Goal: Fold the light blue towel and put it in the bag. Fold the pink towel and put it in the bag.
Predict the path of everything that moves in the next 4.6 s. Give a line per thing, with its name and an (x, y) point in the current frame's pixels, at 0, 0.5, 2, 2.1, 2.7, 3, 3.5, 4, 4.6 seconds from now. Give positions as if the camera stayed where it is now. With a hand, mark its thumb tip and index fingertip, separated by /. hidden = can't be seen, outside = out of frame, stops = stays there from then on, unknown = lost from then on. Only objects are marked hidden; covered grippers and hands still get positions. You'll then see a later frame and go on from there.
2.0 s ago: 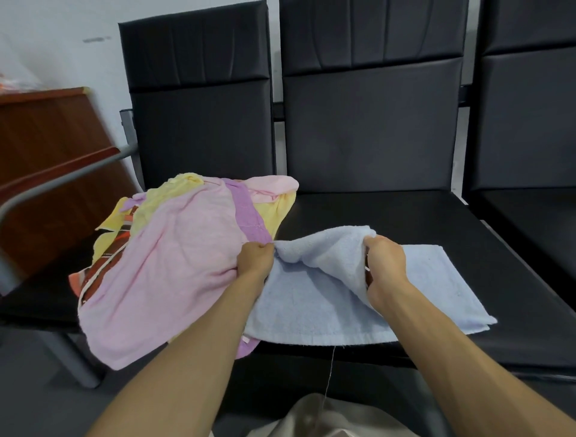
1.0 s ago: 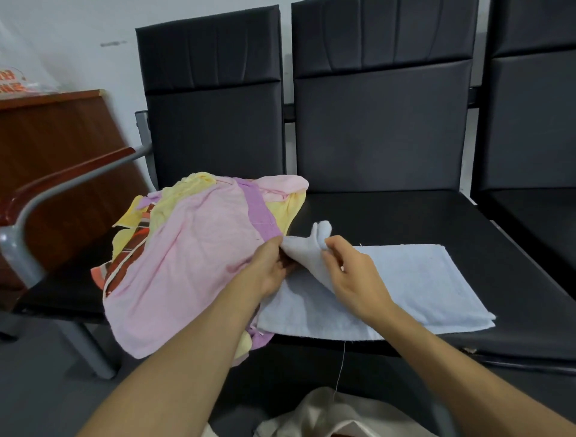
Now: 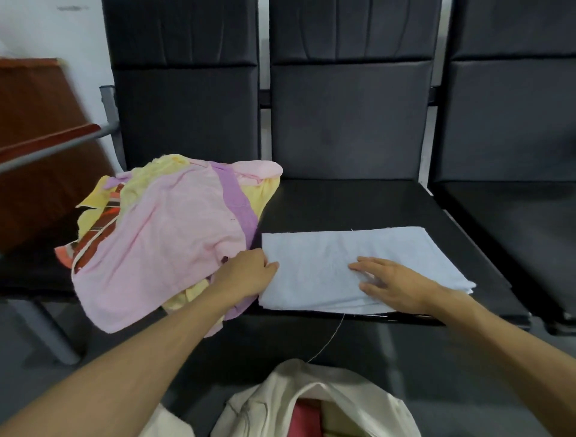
light blue towel: (347, 266) (353, 273) (364, 283) (351, 278) (317, 257) (325, 320) outside outside (351, 435)
left hand: (276, 257)/(266, 266) (291, 255)/(280, 250) (358, 254)/(375, 251) (333, 245)/(351, 243) (297, 259)/(305, 261) (312, 337)/(330, 339) outside (329, 433)/(319, 416) (339, 416)/(347, 420)
right hand: (359, 282)/(347, 262) (427, 271)/(441, 262) (395, 253)/(386, 268) (387, 245)/(389, 263) (320, 212)/(329, 203) (341, 270)/(340, 270) outside outside/(391, 418) (394, 413)/(389, 418)

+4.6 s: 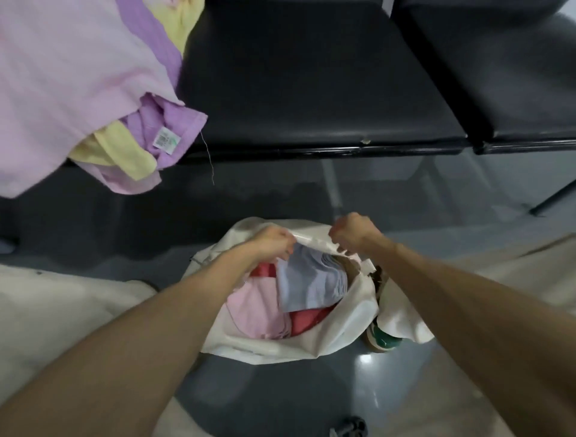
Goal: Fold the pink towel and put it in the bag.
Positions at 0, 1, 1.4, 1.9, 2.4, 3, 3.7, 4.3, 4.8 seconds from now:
pink towel: (68, 77) (83, 71) (67, 65) (115, 42) (215, 85) (248, 125) (249, 142) (266, 156) (264, 144)
left hand: (290, 244)/(298, 246) (64, 124)/(39, 107) (70, 125)/(53, 111) (150, 37)/(160, 48) (305, 86)/(311, 80) (179, 76)/(178, 90) (193, 100)/(199, 107) (238, 101)/(237, 108) (207, 93)/(199, 94)
right hand: (337, 236)/(333, 241) (126, 100)/(115, 99) (124, 75)/(125, 82) (228, 15)/(214, 16) (352, 13)/(347, 17) (374, 100)/(371, 105) (310, 119)/(308, 121) (289, 91)/(298, 86) (338, 40)/(338, 61)

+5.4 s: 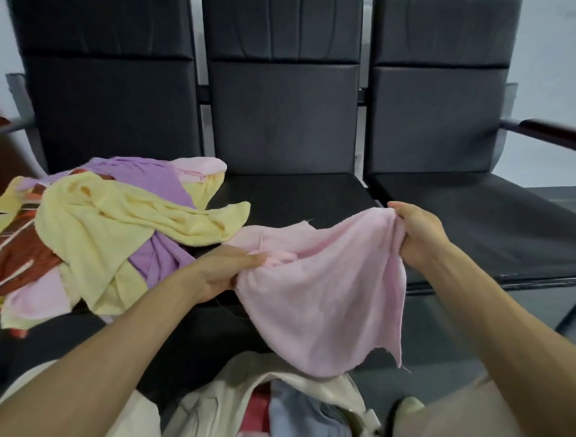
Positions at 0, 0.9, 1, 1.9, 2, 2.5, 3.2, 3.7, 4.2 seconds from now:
pink towel: (324, 288) (269, 288) (265, 292) (271, 284) (273, 289) (285, 277) (266, 286) (262, 287) (261, 279)
left hand: (272, 257)/(274, 260) (165, 208)/(167, 210) (165, 205)/(171, 212) (170, 206)/(170, 206) (172, 205)/(174, 209) (201, 246)/(203, 223) (169, 202)/(168, 204) (161, 215)/(163, 209) (170, 213)/(174, 216)
right hand: (390, 211)/(383, 205) (355, 215)/(345, 229) (349, 213)/(344, 236) (358, 214)/(346, 212) (353, 210)/(346, 207) (367, 198)/(363, 193) (363, 195)/(359, 195) (334, 225)/(341, 210) (353, 196)/(350, 205)

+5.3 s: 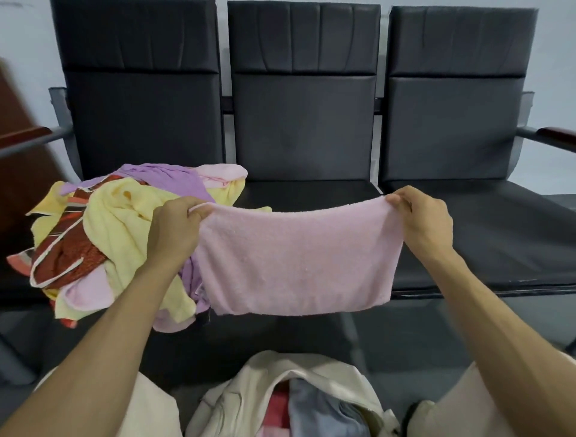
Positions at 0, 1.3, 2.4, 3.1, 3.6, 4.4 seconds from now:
pink towel: (299, 259) (297, 284) (314, 260) (323, 262) (333, 245) (330, 250)
left hand: (204, 202)/(206, 204) (203, 205)/(205, 207) (277, 250)/(278, 247) (267, 262)/(271, 262) (276, 238)/(279, 239) (259, 245)/(254, 242)
right hand: (396, 192)/(391, 197) (386, 210)/(380, 215) (356, 254)/(358, 242) (383, 260)/(370, 265) (396, 239)/(385, 241) (404, 245)/(402, 254)

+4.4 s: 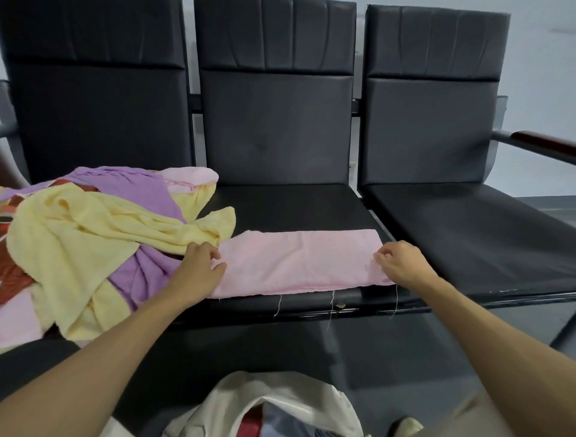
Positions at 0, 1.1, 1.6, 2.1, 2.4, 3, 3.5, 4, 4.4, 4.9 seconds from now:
pink towel: (301, 262) (298, 278) (296, 277) (297, 276) (315, 283) (308, 290) (290, 284) (265, 289) (288, 283) (298, 288)
left hand: (222, 259)/(218, 255) (214, 245)/(211, 260) (218, 235)/(213, 233) (218, 254)/(204, 267) (238, 279)/(218, 284) (230, 281)/(213, 287) (216, 267)/(213, 271) (226, 234)/(234, 229) (312, 248)/(319, 246) (292, 252)/(302, 253)
right hand: (381, 255)/(379, 265) (366, 249)/(375, 260) (375, 259)/(375, 263) (387, 264)/(386, 268) (407, 268)/(406, 271) (392, 268)/(394, 270) (365, 260)/(366, 262) (326, 269)/(320, 271) (326, 273)/(320, 273) (328, 243)/(323, 265)

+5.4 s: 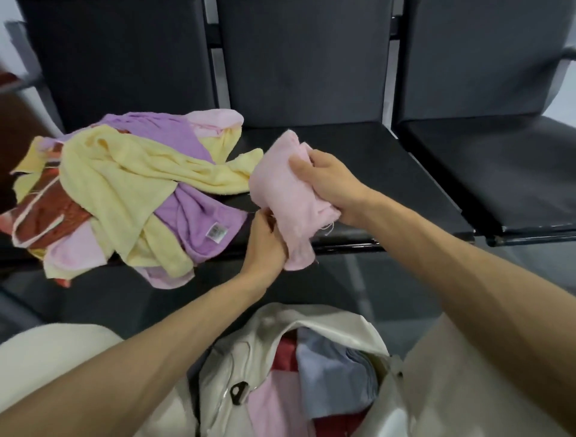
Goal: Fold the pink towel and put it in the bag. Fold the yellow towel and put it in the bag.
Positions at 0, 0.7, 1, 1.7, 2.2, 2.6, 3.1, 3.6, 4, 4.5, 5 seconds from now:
pink towel: (290, 196) (352, 394) (338, 409) (338, 403) (337, 400) (334, 396) (334, 396) (334, 396) hidden hidden hidden
yellow towel: (124, 176) (124, 176) (124, 176) (124, 176) (124, 176) (124, 176) (124, 176) (124, 176) (137, 180) (190, 200) (287, 222)
left hand: (280, 218)/(280, 208) (321, 395)/(315, 386) (310, 424)/(303, 405) outside outside (322, 387)/(340, 389) (244, 254)/(260, 253) (122, 209)/(115, 193) (122, 201)/(105, 214) (188, 188)/(184, 202) (226, 197)/(230, 203)
right hand: (290, 159)/(285, 170) (362, 373)/(368, 367) (364, 392)/(364, 386) (391, 429)/(389, 414) (393, 433)/(391, 429) (398, 397)/(377, 406) (318, 263)/(306, 265) (208, 201)/(200, 197) (162, 213)/(156, 210) (194, 178)/(187, 171) (351, 183)/(341, 178)

